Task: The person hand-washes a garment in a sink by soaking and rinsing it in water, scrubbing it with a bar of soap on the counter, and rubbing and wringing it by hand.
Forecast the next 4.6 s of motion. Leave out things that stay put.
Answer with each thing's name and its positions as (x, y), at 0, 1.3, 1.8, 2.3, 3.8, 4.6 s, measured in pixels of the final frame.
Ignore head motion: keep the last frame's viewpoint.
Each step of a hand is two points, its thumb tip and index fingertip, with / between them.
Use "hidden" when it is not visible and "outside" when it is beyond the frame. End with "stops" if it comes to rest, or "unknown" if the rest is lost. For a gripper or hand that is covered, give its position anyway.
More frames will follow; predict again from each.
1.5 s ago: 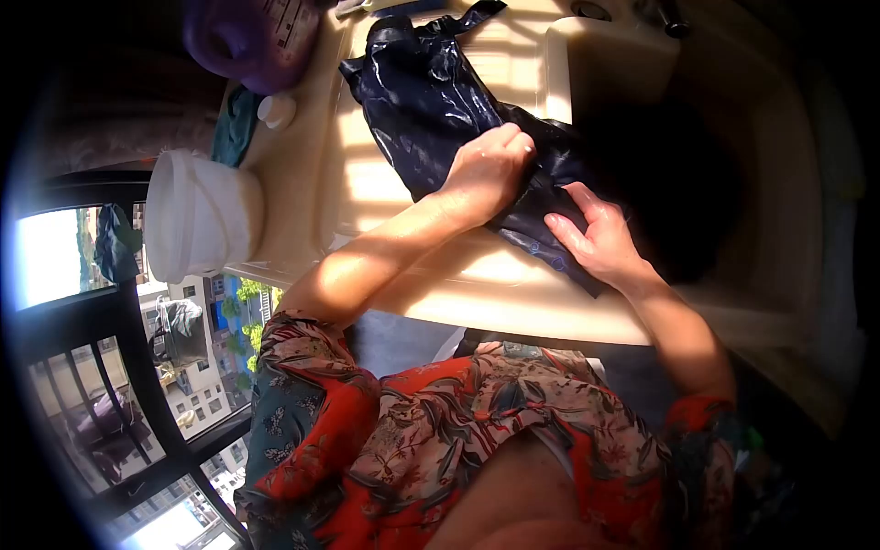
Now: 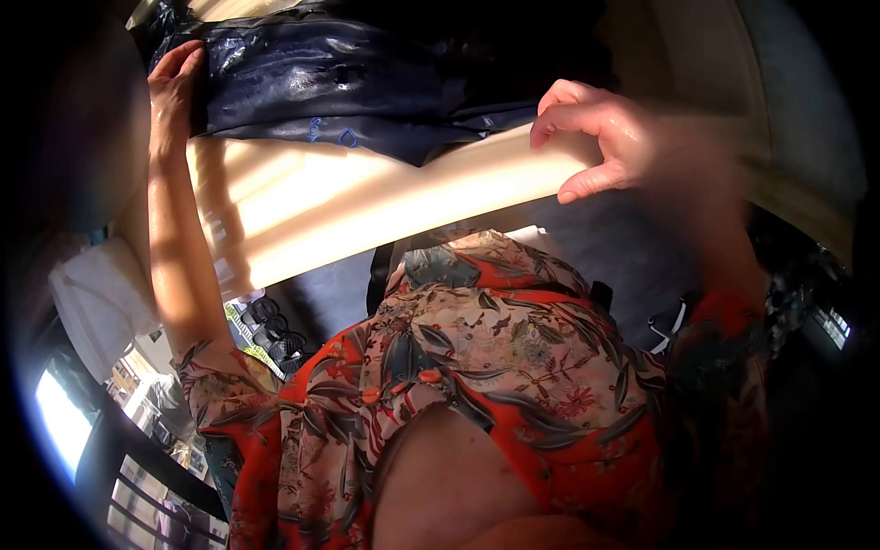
dark navy wet garment: (351, 85) (280, 86) (271, 101) (275, 97) (198, 107) (201, 93)
left hand: (200, 49)/(201, 42) (187, 38)/(184, 17) (121, 162)/(123, 149) (227, 54)/(232, 50) (284, 88)/(307, 64) (288, 67)/(247, 44)
right hand: (567, 190)/(543, 142) (315, 86)/(301, 75) (356, 15)/outside (328, 50)/(346, 33) (319, 123)/(330, 108) (322, 109)/(333, 93)

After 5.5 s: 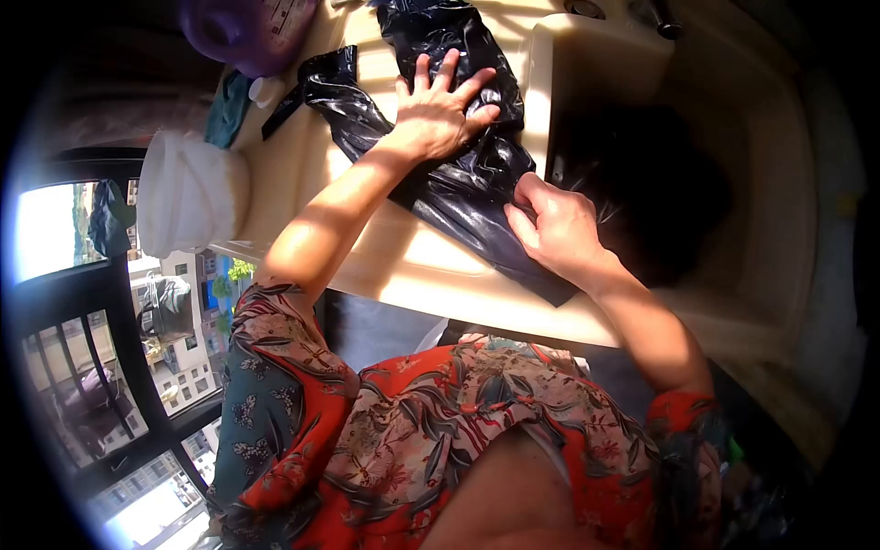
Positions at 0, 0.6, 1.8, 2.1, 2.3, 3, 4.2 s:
dark navy wet garment: (461, 158) (449, 147) (468, 152) (470, 136) (459, 120) (447, 143) (458, 143)
left hand: (495, 113)/(486, 72) (315, 118)/(323, 95) (487, 100)/(464, 64) (420, 46)/(390, 26) (533, 197)/(531, 139) (490, 224)/(490, 172) (513, 225)/(517, 164)
right hand: (512, 210)/(526, 203) (513, 202)/(529, 196) (522, 195)/(536, 193) (521, 195)/(534, 190) (529, 198)/(542, 196) (531, 61)/(533, 60) (680, 154)/(692, 134)

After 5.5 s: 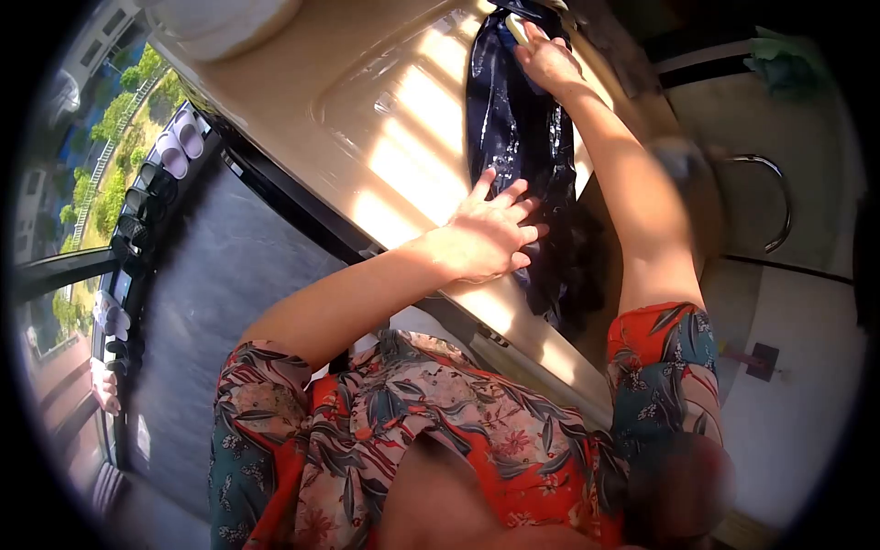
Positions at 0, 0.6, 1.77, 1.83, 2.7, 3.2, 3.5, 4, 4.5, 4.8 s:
dark navy wet garment: (523, 144) (518, 129) (458, 170) (459, 171) (496, 151) (497, 149) (499, 152) (489, 146) stops
scrub brush with blue bristles: (520, 30) (526, 157) (531, 115) (532, 115) (524, 16) (528, 55) (531, 17) (503, 30) (521, 64) (456, 9)
left hand: (522, 261)/(540, 229) (498, 257)/(512, 234) (409, 85)/(422, 85) (406, 99)/(421, 95) (487, 263)/(501, 238) (486, 255)/(498, 235) (488, 254)/(502, 238) (471, 242)/(487, 230) (486, 251)/(509, 222) (494, 265)/(515, 233)
right hand: (513, 56)/(521, 32) (527, 183)/(523, 139) (527, 90)/(527, 80) (526, 90)/(527, 78) (516, 21)/(530, 14) (512, 56)/(522, 34) (524, 27)/(524, 18) (492, 39)/(504, 22) (508, 66)/(514, 37) (459, 24)/(465, 20)

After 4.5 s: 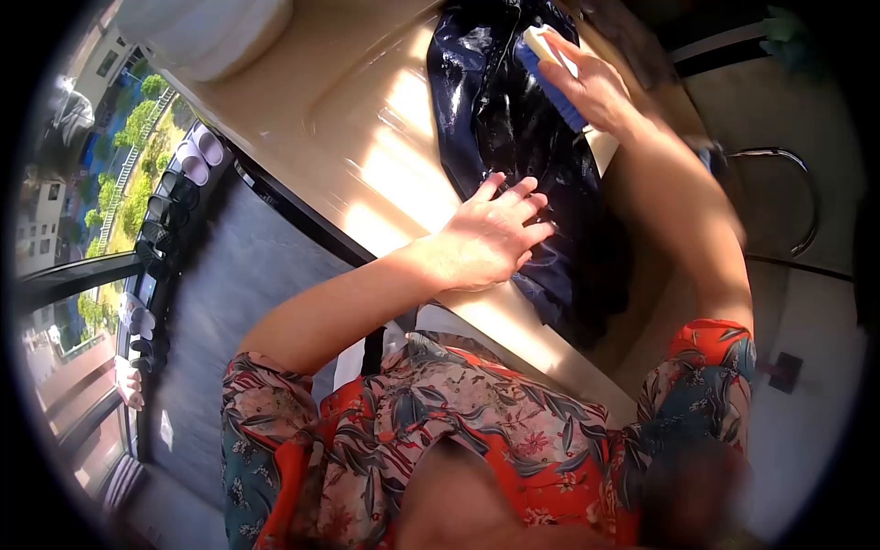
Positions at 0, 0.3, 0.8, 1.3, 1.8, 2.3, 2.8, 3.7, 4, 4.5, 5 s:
dark navy wet garment: (520, 151) (522, 151) (540, 162) (531, 128) (540, 135) (542, 133) (499, 168) (537, 208) (520, 172) (529, 183) (533, 183)
scrub brush with blue bristles: (554, 71) (487, 15) (519, 69) (551, 169) (624, 49) (642, 91) (642, 91) (642, 91) (642, 91) (642, 91) hidden
left hand: (524, 254)/(545, 226) (531, 267)/(550, 236) (534, 266)/(555, 240) (529, 267)/(554, 241) (541, 257)/(565, 230) (547, 254)/(559, 224) (534, 57)/(511, 8) (591, 141)/(584, 127) (564, 46)/(546, 39) outside (472, 140)/(531, 75)
right hand: (540, 72)/(543, 42) (490, 30)/(494, 25) (509, 82)/(508, 41) (544, 200)/(540, 147) (602, 35)/(612, 30) (514, 23)/outside (516, 231)/(549, 171) (540, 269)/(560, 224) (540, 271)/(560, 222) (594, 267)/(601, 225) (548, 272)/(588, 203)

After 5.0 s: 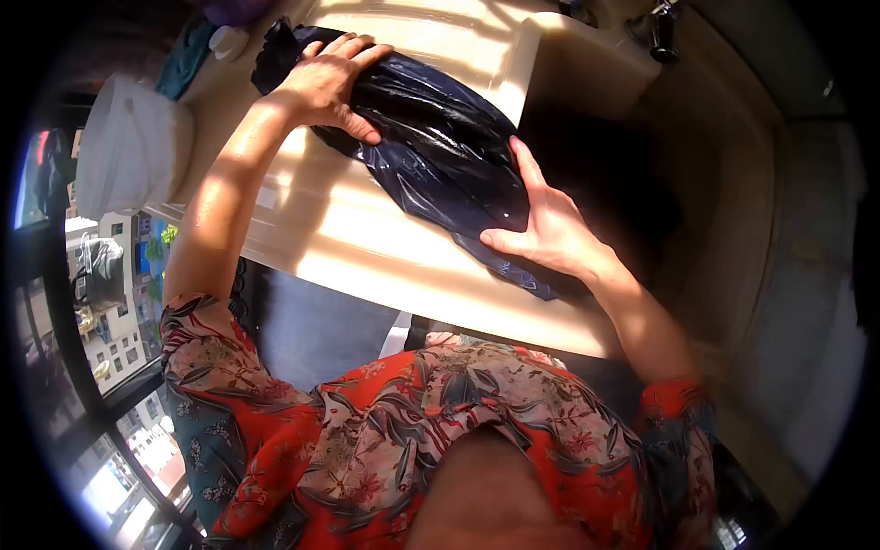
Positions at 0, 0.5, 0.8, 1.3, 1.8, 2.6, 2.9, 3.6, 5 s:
dark navy wet garment: (437, 151) (527, 178) (530, 206) (527, 199) (547, 199) (530, 203) (533, 203) (535, 197) (547, 200)
left hand: (365, 142)/(390, 46) (492, 150)/(490, 110) (536, 159)/(548, 113) (513, 125)/(514, 131) (552, 136)/(544, 135) (515, 135)/(523, 141) (555, 155)/(542, 143) (512, 122)/(520, 105) (547, 154)/(564, 139)
right hand: (489, 239)/(518, 140) (631, 200)/(636, 167) (626, 187)/(620, 140) (522, 111)/(532, 115) (585, 147)/(580, 107) (534, 117)/(539, 124) (551, 122)/(555, 125) (562, 228)/(569, 194) (592, 149)/(603, 124)

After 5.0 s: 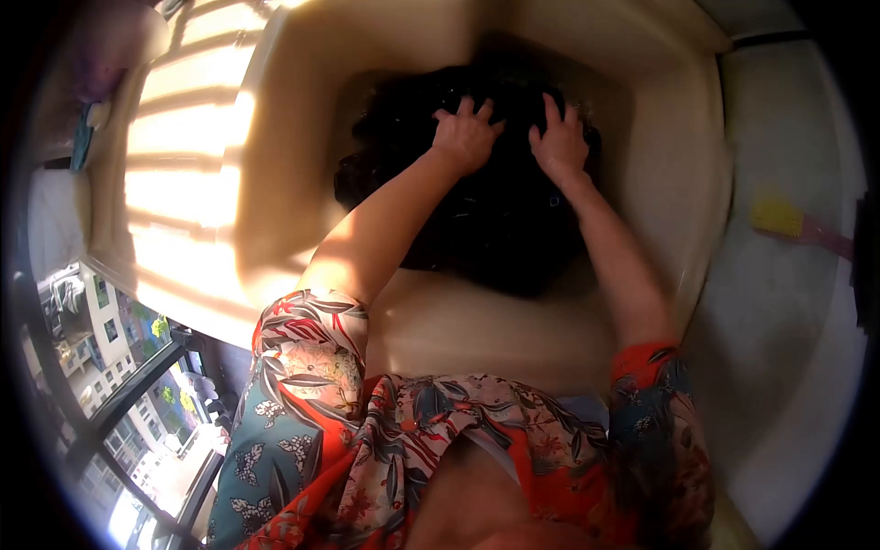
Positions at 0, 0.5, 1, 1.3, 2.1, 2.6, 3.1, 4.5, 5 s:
dark navy wet garment: (488, 192) (486, 193) (487, 204) (492, 203) (485, 210) (487, 193) (481, 202) (504, 186) (488, 196)
left hand: (483, 137)/(505, 116) (485, 93)/(492, 98) (489, 148)/(482, 153) (494, 147)/(479, 99) (484, 155)/(487, 158) (466, 166)/(474, 127) (481, 146)/(490, 140) (479, 134)/(489, 143) (454, 168)/(453, 146)
right hand: (542, 125)/(554, 94) (485, 122)/(492, 115) (500, 113)/(504, 124) (544, 126)/(557, 111) (452, 139)/(466, 148) (527, 141)/(537, 116) (478, 115)/(481, 117) (456, 133)/(468, 129) (511, 158)/(522, 125)

